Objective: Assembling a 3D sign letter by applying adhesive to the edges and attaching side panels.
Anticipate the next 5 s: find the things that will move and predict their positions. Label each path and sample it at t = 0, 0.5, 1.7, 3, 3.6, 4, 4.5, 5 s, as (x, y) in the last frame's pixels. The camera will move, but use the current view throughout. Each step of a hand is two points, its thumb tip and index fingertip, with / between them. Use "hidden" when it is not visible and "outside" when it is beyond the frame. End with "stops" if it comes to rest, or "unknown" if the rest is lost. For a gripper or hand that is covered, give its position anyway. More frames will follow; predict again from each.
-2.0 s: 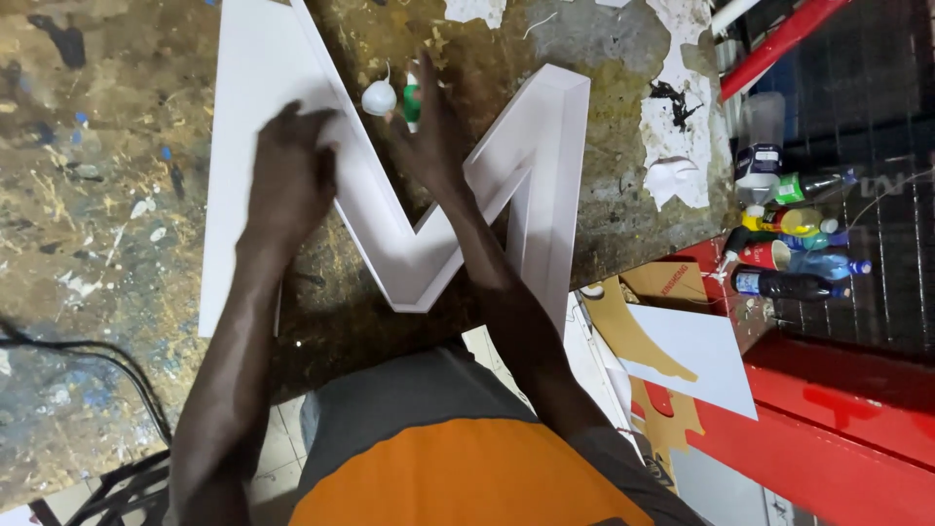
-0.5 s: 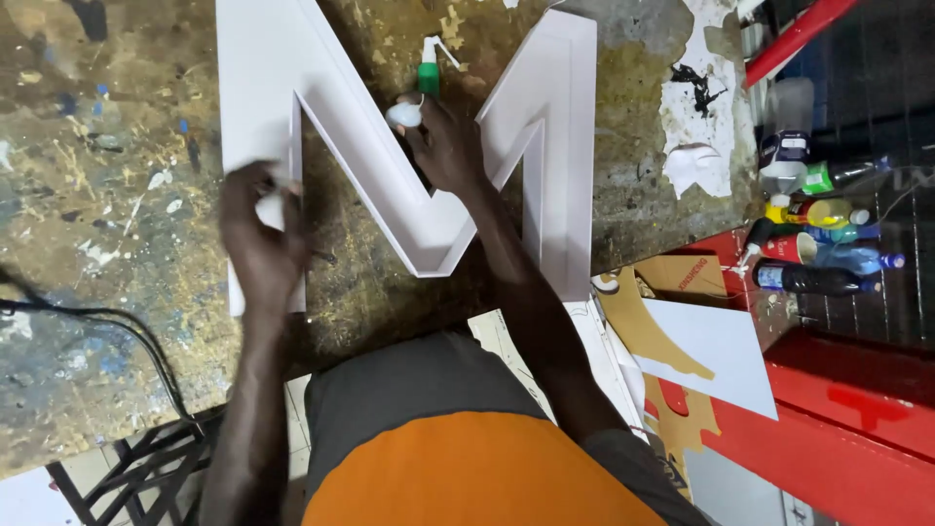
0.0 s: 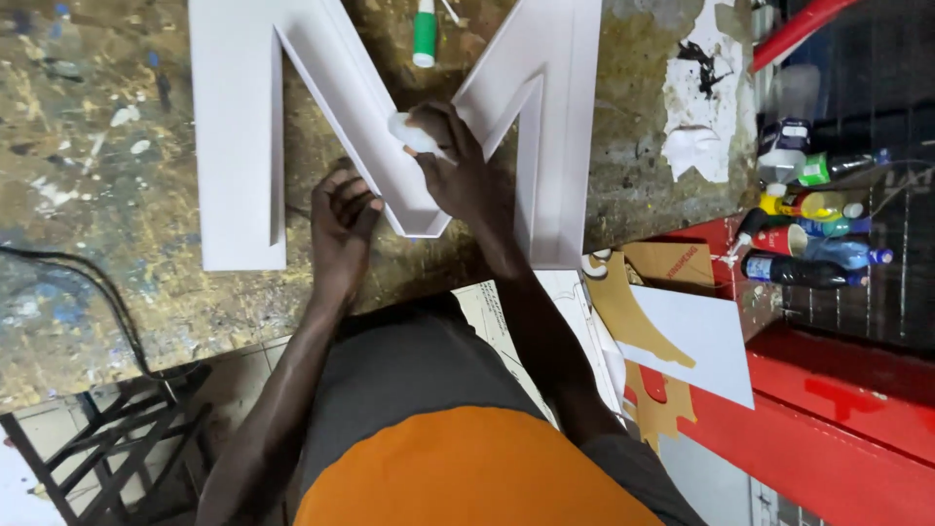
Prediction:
white 3D letter M: (416, 190) (410, 201) (405, 192) (403, 158) (405, 160) (398, 148) (407, 156) (409, 156)
translucent white glue bottle: (413, 133) (411, 133) (413, 128) (427, 166) (444, 162) (422, 157) (456, 140) (423, 106)
left hand: (377, 200)/(347, 173) (393, 221)/(364, 198) (417, 234)/(366, 233) (400, 197)/(366, 180) (402, 196)/(367, 178) (401, 193)/(368, 175) (406, 201)/(368, 176) (421, 198)/(367, 161)
right hand: (421, 147)/(410, 120) (405, 147)/(403, 121) (416, 152)/(415, 125) (409, 150)/(414, 132) (421, 147)/(425, 132) (404, 137)/(407, 121) (450, 124)/(464, 113) (413, 112)/(419, 74)

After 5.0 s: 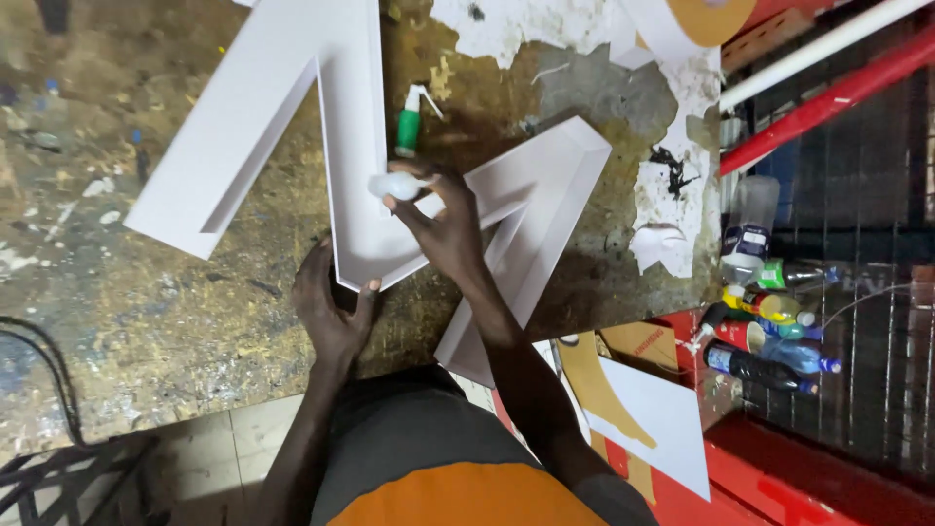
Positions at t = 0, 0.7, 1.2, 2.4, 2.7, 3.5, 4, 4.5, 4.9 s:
white 3D letter M: (374, 237) (371, 245) (377, 248) (381, 244) (384, 246) (421, 259) stops
translucent white glue bottle: (396, 186) (364, 168) stops
small green spray bottle: (408, 126) (408, 118) (459, 178) (488, 208) (464, 211) (448, 164) (442, 152) stops
left hand: (381, 278)/(331, 238) (330, 280)/(329, 249) (312, 283)/(310, 258) (338, 269)/(338, 260) (347, 270)/(333, 263) (397, 298)/(407, 293) (383, 298)/(383, 290) (385, 301)/(388, 289) (295, 271)/(265, 230)
right hand: (380, 200)/(389, 167) (402, 119)/(422, 103) (471, 170)/(460, 153) (474, 204)/(472, 191) (447, 217)/(456, 189) (432, 214)/(421, 188) (428, 217)/(421, 190) (428, 211)/(421, 183) (378, 197)/(394, 145)

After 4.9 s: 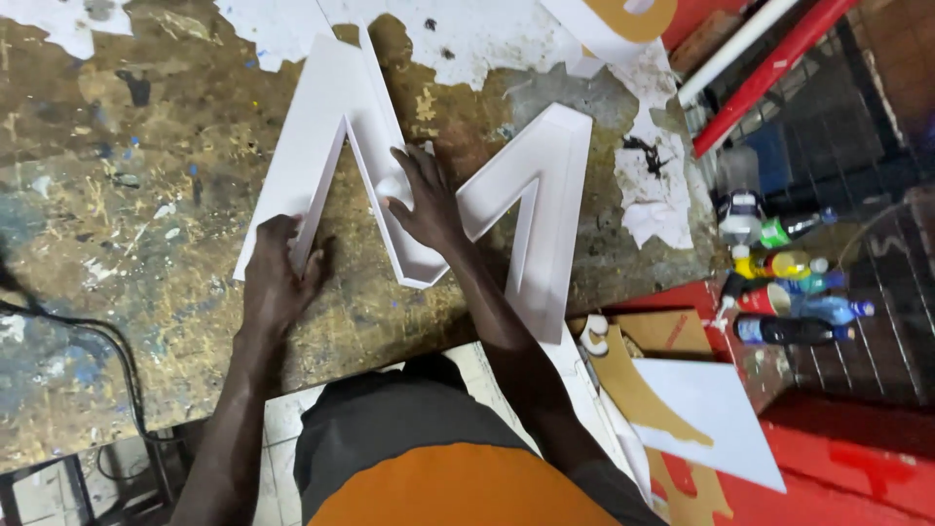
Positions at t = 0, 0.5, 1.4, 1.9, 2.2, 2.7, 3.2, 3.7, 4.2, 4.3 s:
white 3D letter M: (421, 241) (411, 240) (422, 265) (442, 254) (442, 244) (455, 238) stops
translucent white glue bottle: (390, 190) (393, 189) (414, 225) (430, 216) (424, 198) (387, 209) (376, 221) (370, 224) (363, 234) (362, 235)
left hand: (320, 253)/(295, 219) (299, 246)/(291, 240) (313, 220)/(318, 201) (336, 223)/(341, 202) (341, 197)/(337, 189) (328, 195)/(330, 185) (331, 195)/(329, 185) (332, 202)/(331, 189) stops
right hand: (385, 200)/(392, 151) (383, 193)/(390, 169) (402, 229)/(416, 207) (423, 221)/(427, 200) (416, 205)/(419, 185) (378, 224)/(380, 201) (377, 227)/(371, 206) (371, 230)/(364, 209) (361, 245)/(358, 220) (361, 246)/(358, 222)

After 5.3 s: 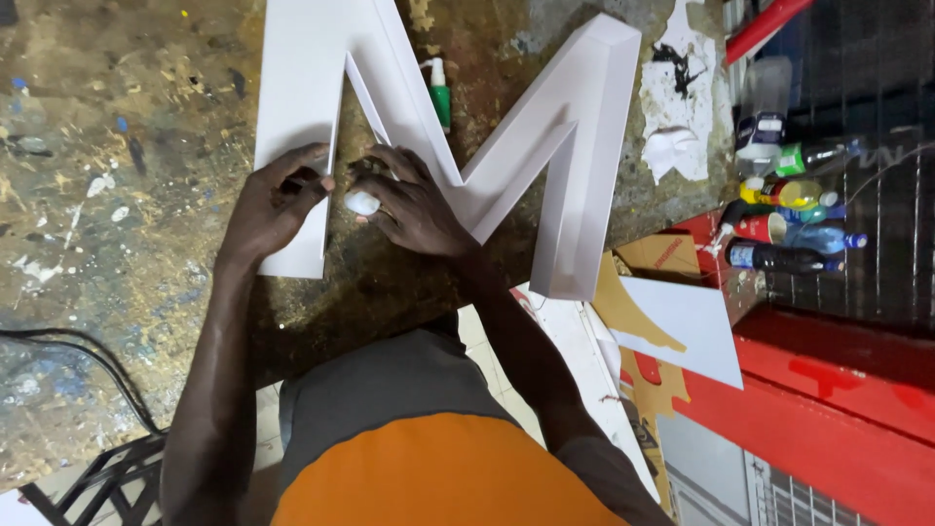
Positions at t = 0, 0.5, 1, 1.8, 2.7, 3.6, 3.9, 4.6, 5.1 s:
white 3D letter M: (467, 207) (459, 211) (457, 212) (455, 210) (462, 207) (439, 186) (427, 173) (429, 169) (436, 171)
translucent white glue bottle: (362, 203) (346, 224) (343, 230) (344, 232) (396, 191) (356, 101) (318, 94) (302, 94) (308, 79)
left hand: (334, 181)/(327, 146) (329, 177)/(330, 149) (328, 177)/(328, 151) (327, 177)/(323, 161) (326, 175)/(322, 167) (329, 182)/(306, 157) (322, 173)/(296, 149) (329, 167)/(285, 140) (333, 180)/(294, 151)
right hand: (365, 213)/(351, 188) (344, 236)/(340, 209) (324, 244)/(329, 211) (333, 243)/(330, 223) (382, 199)/(394, 158) (337, 110)/(356, 75) (288, 109)/(317, 83) (280, 110)/(296, 85) (278, 97)/(298, 75)

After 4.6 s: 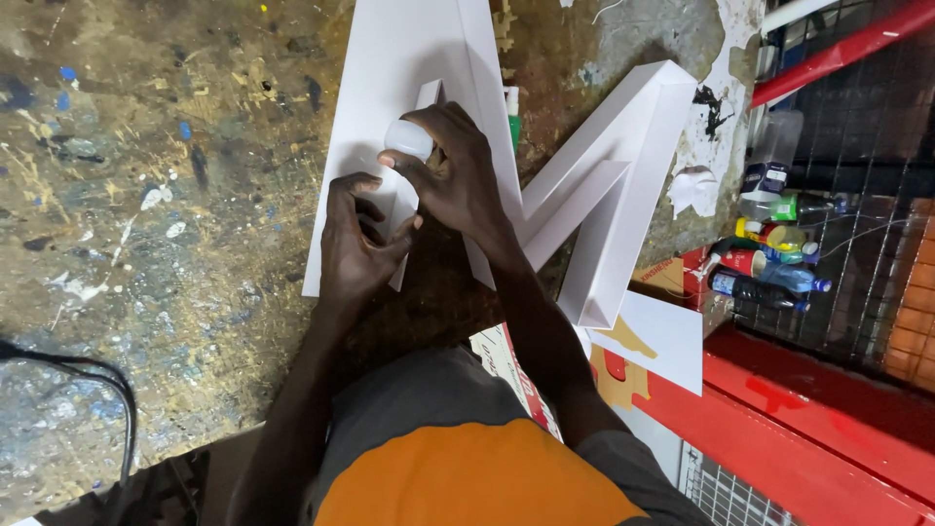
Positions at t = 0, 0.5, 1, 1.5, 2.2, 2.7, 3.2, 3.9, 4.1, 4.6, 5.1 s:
white 3D letter M: (519, 226) (522, 226) (521, 227) (521, 227) (522, 225) (519, 224) (516, 226) (516, 230) (517, 230) (523, 236) (531, 251)
translucent white glue bottle: (408, 140) (417, 127) (422, 131) (417, 136) (422, 125) (428, 112) (428, 101) (433, 92) (434, 98) (474, 125) (449, 207)
left hand: (416, 211)/(373, 177) (417, 223)/(378, 187) (416, 223)/(377, 188) (417, 223)/(376, 185) (416, 222)/(378, 186) (418, 223)/(377, 187) (414, 223)/(378, 191) (415, 224)/(377, 191) (415, 223)/(378, 192) (414, 225)/(377, 195) (411, 220)/(384, 205)
right hand: (384, 155)/(401, 130) (386, 144)/(404, 119) (392, 146)/(410, 123) (390, 152)/(408, 123) (395, 141)/(409, 111) (400, 125)/(415, 100) (400, 115)/(416, 91) (406, 103)/(419, 82) (405, 111)/(423, 88) (455, 139)/(485, 107) (432, 217)/(435, 178)

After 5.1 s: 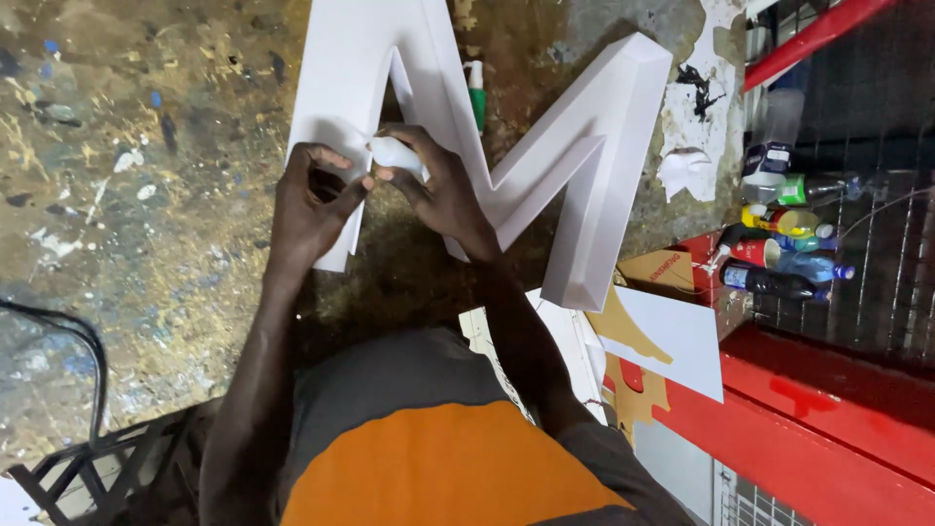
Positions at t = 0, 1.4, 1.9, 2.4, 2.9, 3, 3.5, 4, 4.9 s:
white 3D letter M: (492, 209) (487, 208) (491, 218) (491, 207) (481, 210) (477, 209) (470, 203) (449, 203) (459, 201)
translucent white glue bottle: (397, 156) (391, 161) (407, 160) (413, 162) (363, 172) (361, 171) (345, 179) (337, 188) (341, 171)
left hand: (367, 176)/(340, 162) (350, 246)/(349, 228) (353, 248)/(350, 241) (346, 262)/(346, 253) (368, 261)/(338, 232) (361, 257)/(321, 233) (352, 247)/(319, 228) (357, 237)/(305, 222) (357, 246)/(312, 223)
right hand: (380, 165)/(381, 127) (380, 180)/(376, 139) (395, 174)/(388, 134) (403, 176)/(415, 143) (342, 190)/(344, 164) (339, 187)/(344, 160) (322, 197)/(332, 170) (316, 203)/(327, 176) (316, 188)/(333, 164)

